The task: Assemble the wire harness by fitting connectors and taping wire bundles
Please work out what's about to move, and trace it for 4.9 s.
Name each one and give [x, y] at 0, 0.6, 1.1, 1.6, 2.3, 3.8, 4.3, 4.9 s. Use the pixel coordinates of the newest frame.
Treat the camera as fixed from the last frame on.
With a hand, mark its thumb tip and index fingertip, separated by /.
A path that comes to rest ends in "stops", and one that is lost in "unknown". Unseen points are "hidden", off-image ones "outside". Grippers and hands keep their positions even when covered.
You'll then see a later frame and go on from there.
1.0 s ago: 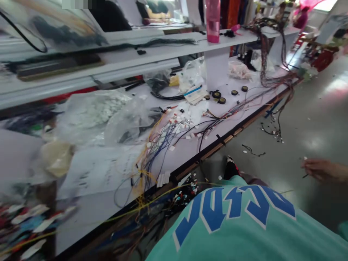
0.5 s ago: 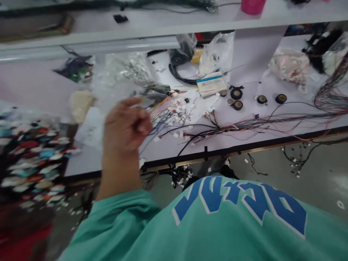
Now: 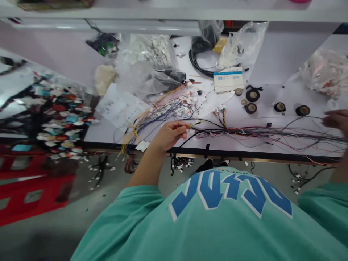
yellow wire with connector: [194, 127] [198, 105] [204, 103] [205, 102] [208, 119] [216, 125] stops
left hand: [190, 130]/[187, 128] [190, 111]/[191, 110] [197, 110]/[197, 108] [200, 109]/[199, 107] [202, 115]/[201, 116] [212, 124]/[210, 124] [213, 124]/[210, 127] [212, 128]/[211, 129]
right hand: [325, 117]/[323, 121] [226, 127]/[226, 128] [228, 125]/[230, 125] [224, 124]/[223, 122] [213, 123]/[212, 125] [217, 124]/[218, 127] [215, 127]/[217, 129] [215, 128]/[216, 131]

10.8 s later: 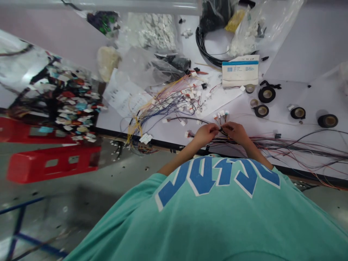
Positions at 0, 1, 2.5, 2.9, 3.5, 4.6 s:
left hand: [218, 133]/[218, 132] [220, 132]/[221, 133] [219, 124]/[219, 125] unknown
right hand: [223, 130]/[220, 128] [224, 129]/[225, 131] [221, 132]/[220, 135] [223, 133]/[222, 136] [225, 127]/[223, 126] [227, 120]/[231, 123]

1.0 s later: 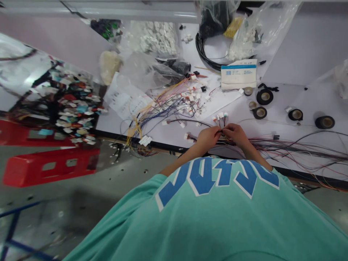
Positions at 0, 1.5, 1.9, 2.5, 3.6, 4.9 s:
left hand: [220, 134]/[220, 134] [219, 126]/[219, 126] unknown
right hand: [223, 131]/[224, 133] [220, 133]/[219, 137] [222, 135]/[221, 138] [224, 128]/[222, 128] [226, 122]/[230, 125] [225, 124]/[228, 127]

